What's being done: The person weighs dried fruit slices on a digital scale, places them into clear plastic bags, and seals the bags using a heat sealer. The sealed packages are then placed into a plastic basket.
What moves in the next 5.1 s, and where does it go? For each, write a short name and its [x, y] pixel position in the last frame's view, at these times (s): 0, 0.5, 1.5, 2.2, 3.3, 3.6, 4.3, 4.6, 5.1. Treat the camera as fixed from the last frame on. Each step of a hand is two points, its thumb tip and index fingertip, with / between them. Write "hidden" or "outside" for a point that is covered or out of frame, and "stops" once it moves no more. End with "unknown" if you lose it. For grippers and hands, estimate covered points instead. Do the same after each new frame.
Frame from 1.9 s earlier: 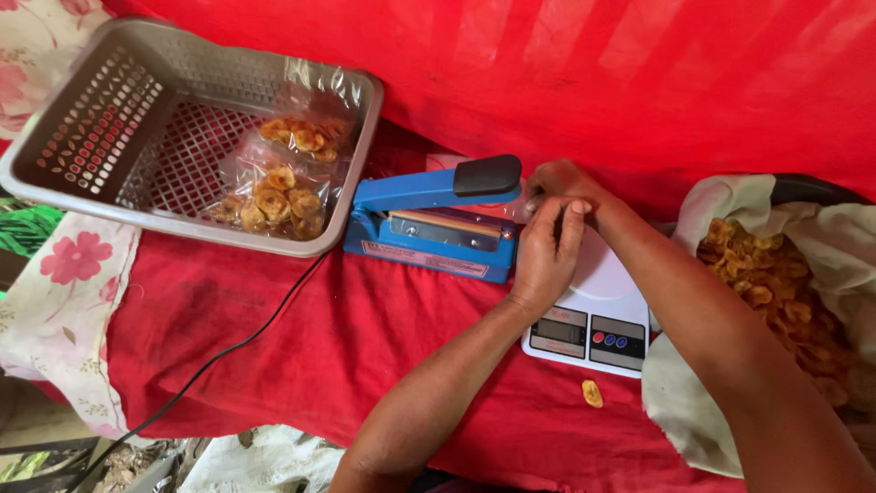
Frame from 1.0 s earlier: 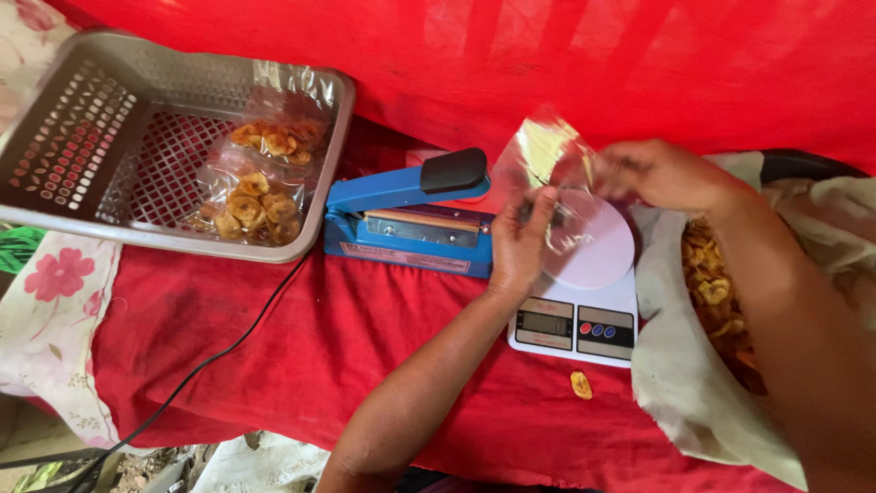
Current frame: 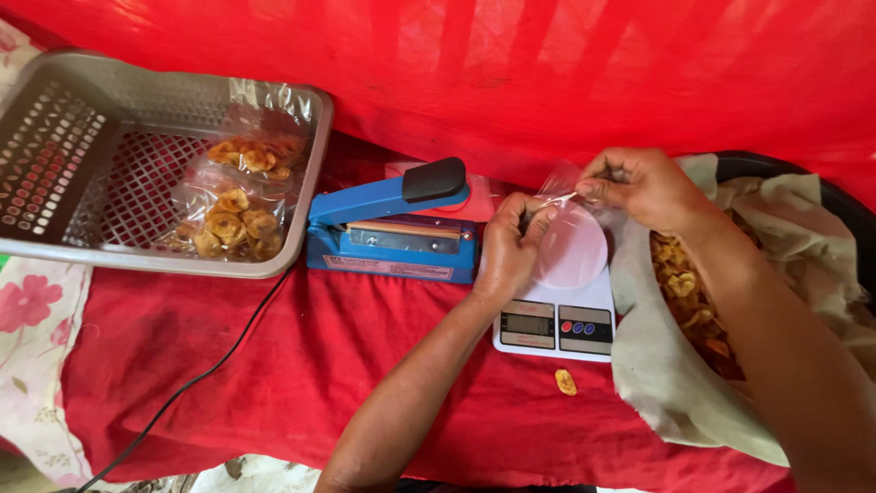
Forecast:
clear plastic bag: [564, 203] [580, 213] [670, 198] [669, 187] [665, 183] [667, 196] [661, 191] [658, 188] [663, 203]
dried banana slice: hidden hidden hidden hidden [750, 232] [793, 149] [745, 180] [731, 181] [701, 197]
left hand: [553, 209]/[544, 216] [567, 211]/[557, 212] [646, 239]/[645, 194] [652, 225]/[639, 212] [645, 232]/[639, 210] [643, 241]/[641, 218] [641, 237]/[645, 206] [642, 237]/[647, 204] [649, 234]/[649, 207]
right hand: [586, 181]/[583, 185] [615, 197]/[595, 184] [682, 173]/[696, 166] [715, 276]/[728, 266] [774, 229]/[761, 205] [819, 146]/[835, 131] [764, 179]/[778, 167] [751, 192]/[763, 177] [720, 195]/[716, 179]

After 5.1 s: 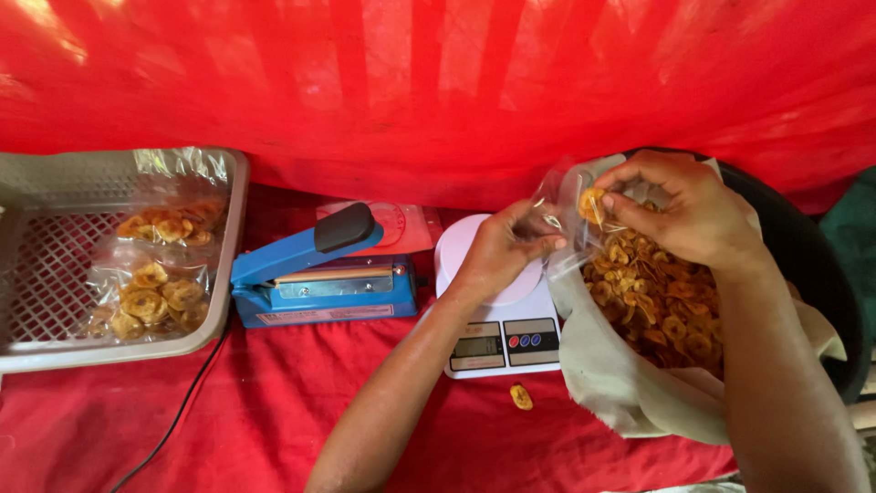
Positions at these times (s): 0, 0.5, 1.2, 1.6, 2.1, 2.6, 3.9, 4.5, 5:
clear plastic bag: [568, 212] [573, 218] [561, 194] [547, 189] [551, 191] [553, 196] [575, 198] [589, 175] [609, 158]
dried banana slice: [593, 205] [590, 204] [638, 151] [610, 171] [590, 187] [546, 229] [548, 259] [545, 239] [556, 224]
dried banana slice: hidden hidden hidden hidden hidden [624, 165] [560, 252] [561, 233] [573, 218]
left hand: [561, 244]/[557, 218] [562, 241]/[565, 225] [545, 222]/[541, 215] [540, 217]/[534, 214] [544, 215]/[536, 211] [543, 219]/[535, 214] [561, 230]/[564, 216] [552, 206]/[554, 191] [564, 189]/[567, 174]
right hand: [609, 202]/[601, 187] [607, 203]/[602, 186] [657, 151]/[663, 139] [630, 173]/[641, 166] [605, 186]/[609, 178] [644, 159]/[656, 151] [622, 198]/[628, 174] [636, 254]/[631, 216] [610, 261]/[608, 229]

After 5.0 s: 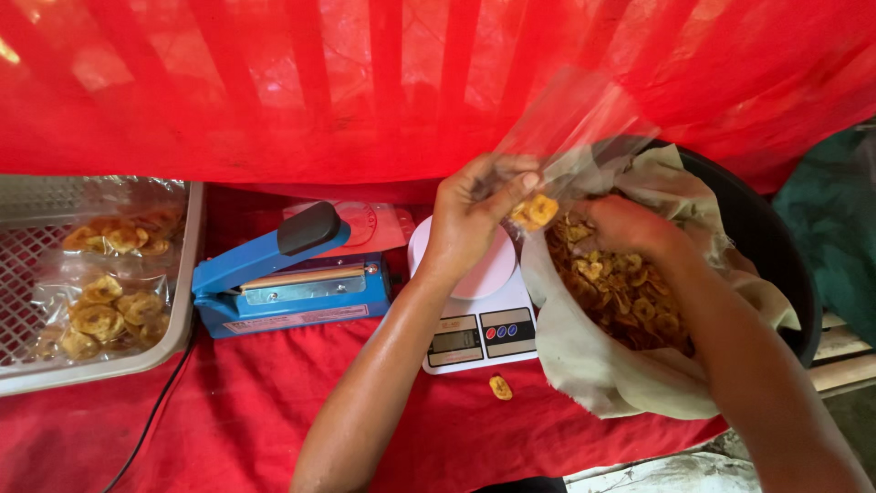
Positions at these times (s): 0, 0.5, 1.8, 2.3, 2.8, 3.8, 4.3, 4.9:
clear plastic bag: [572, 148] [552, 142] [556, 161] [544, 157] [542, 155] [541, 170] [515, 144] [523, 149]
dried banana slice: [541, 210] [526, 207] [530, 217] [527, 210] [526, 204] [563, 228] [537, 203] [536, 208]
pinch of dried banana slices: hidden hidden [674, 118] [622, 124] [601, 141] [544, 210] [516, 182] [516, 186]
left hand: [530, 180]/[532, 165] [513, 179]/[517, 167] [523, 196]/[523, 179] [521, 197]/[516, 171] [521, 197]/[513, 172] [548, 229]/[549, 192] [526, 193]/[525, 169] [528, 197]/[529, 174]
right hand: [580, 250]/[578, 219] [605, 234]/[606, 200] [678, 116]/[687, 113] [635, 122]/[654, 132] [611, 136]/[630, 145] [609, 143]/[613, 96] [604, 224]/[596, 210] [609, 219]/[599, 215]

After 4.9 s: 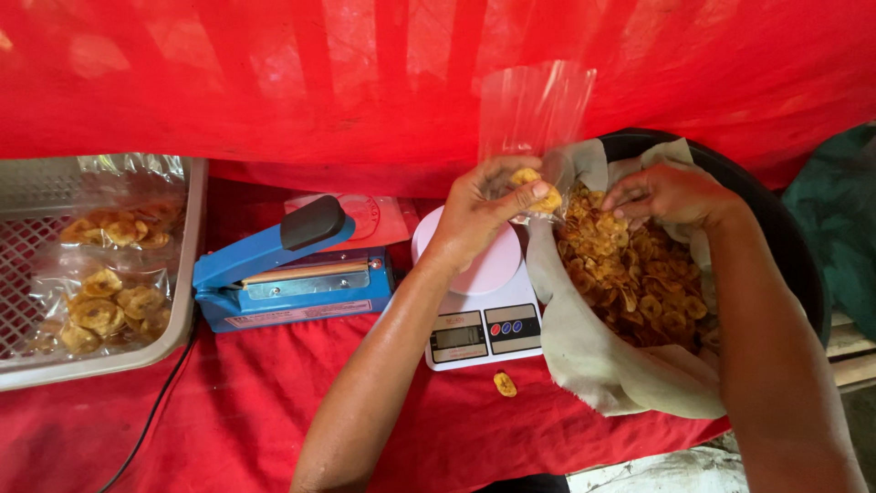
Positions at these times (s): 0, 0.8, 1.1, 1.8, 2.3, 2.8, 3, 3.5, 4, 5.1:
clear plastic bag: [534, 140] [552, 158] [548, 163] [561, 194] [551, 164] [543, 156] [542, 156] [547, 168] [555, 182] [555, 165]
pinch of dried banana slices: [526, 178] [533, 195] hidden hidden hidden hidden hidden hidden hidden hidden
dried banana slice: [606, 219] [589, 116] [549, 193] [546, 212] hidden hidden hidden hidden hidden hidden
dried banana slice: hidden hidden hidden hidden hidden hidden hidden [622, 187] [613, 104] [551, 218]
left hand: [538, 190]/[540, 166] [554, 213]/[546, 181] [555, 216]/[548, 172] [558, 229]/[561, 198] [544, 204]/[547, 181] [538, 201]/[540, 178] [539, 201]/[539, 178] [538, 206]/[538, 184] [546, 221]/[545, 192] [555, 205]/[555, 190]
right hand: [618, 213]/[607, 209] [609, 112]/[615, 90] [588, 166]/[582, 141] [574, 162]/[564, 100] [586, 285]/[593, 231] [633, 212]/[625, 176] [628, 211]/[625, 201] [631, 190]/[639, 183] [638, 118]/[660, 94] [571, 213]/[555, 183]

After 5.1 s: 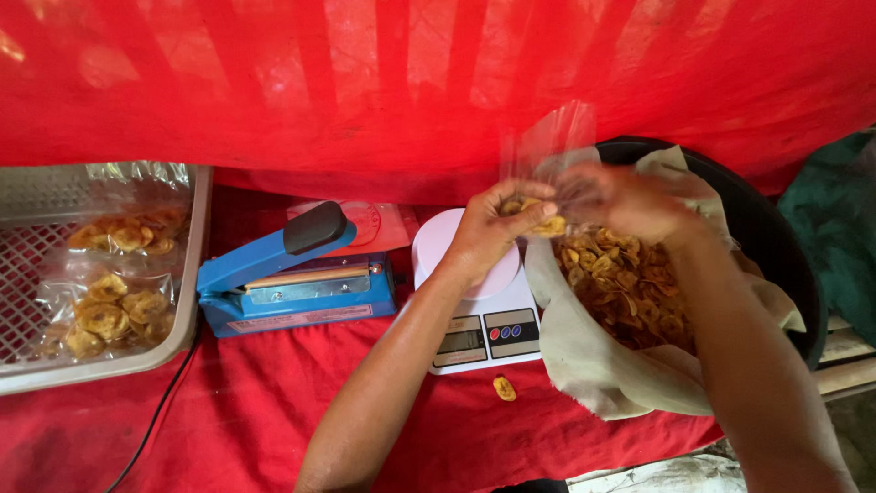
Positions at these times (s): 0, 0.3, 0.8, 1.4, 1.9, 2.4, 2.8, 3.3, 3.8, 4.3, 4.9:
clear plastic bag: [550, 171] [613, 147] [634, 137] [565, 164] [572, 195] [570, 199] [572, 196] [567, 164] [564, 163] [569, 165] [570, 169]
dried banana slice: hidden hidden hidden hidden [623, 145] [583, 178] [551, 210] [535, 198] stops
left hand: [551, 210]/[551, 196] [613, 176]/[613, 163] [639, 170]/[644, 162] [568, 192]/[564, 174] [565, 236]/[559, 202] [567, 240]/[562, 204] [568, 240]/[567, 199] [548, 221]/[549, 194] [548, 218]/[542, 192] stops
right hand: [567, 218]/[551, 189] [568, 238]/[563, 221] [622, 206]/[618, 202] [629, 208]/[630, 205] [638, 157]/[639, 134] [606, 182]/[597, 169] [599, 177]/[578, 160] [632, 184]/[615, 161] [636, 228]/[640, 219] [630, 241]/[619, 228] [632, 213]/[623, 205]

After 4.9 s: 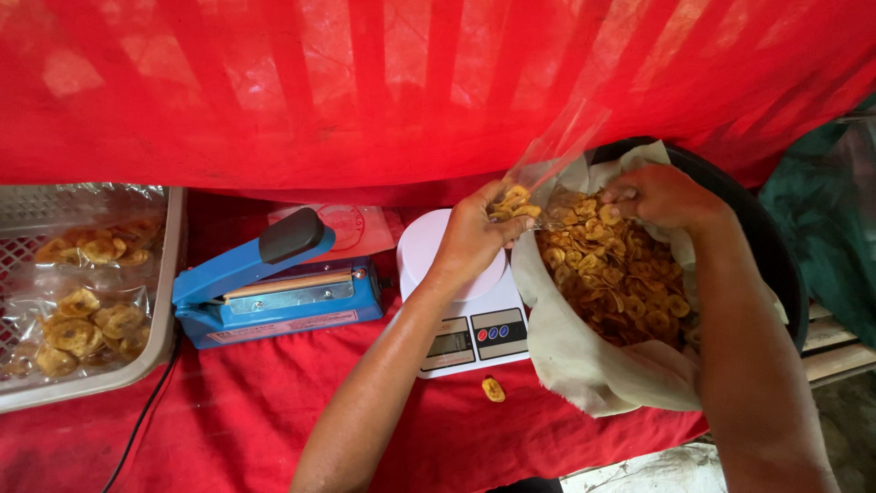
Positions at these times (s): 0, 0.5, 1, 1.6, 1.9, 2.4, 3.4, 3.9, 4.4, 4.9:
clear plastic bag: [550, 167] [553, 172] [548, 166] [549, 164] [546, 164] [546, 159] [551, 172] [535, 161] [525, 148] [536, 156]
dried banana slice: hidden [639, 106] [518, 199] [519, 195] [517, 194] [516, 190] hidden hidden hidden hidden
dried banana slice: hidden hidden hidden hidden hidden [580, 233] [569, 148] [539, 184] [532, 190] [536, 196]
right hand: [614, 209]/[606, 201] [657, 114]/[668, 93] [585, 295]/[544, 232] [599, 219]/[600, 192] [590, 246]/[592, 232] [591, 236]/[586, 225] [619, 173]/[581, 132] [583, 151]/[579, 141] [608, 139]/[606, 113] [619, 207]/[601, 185]

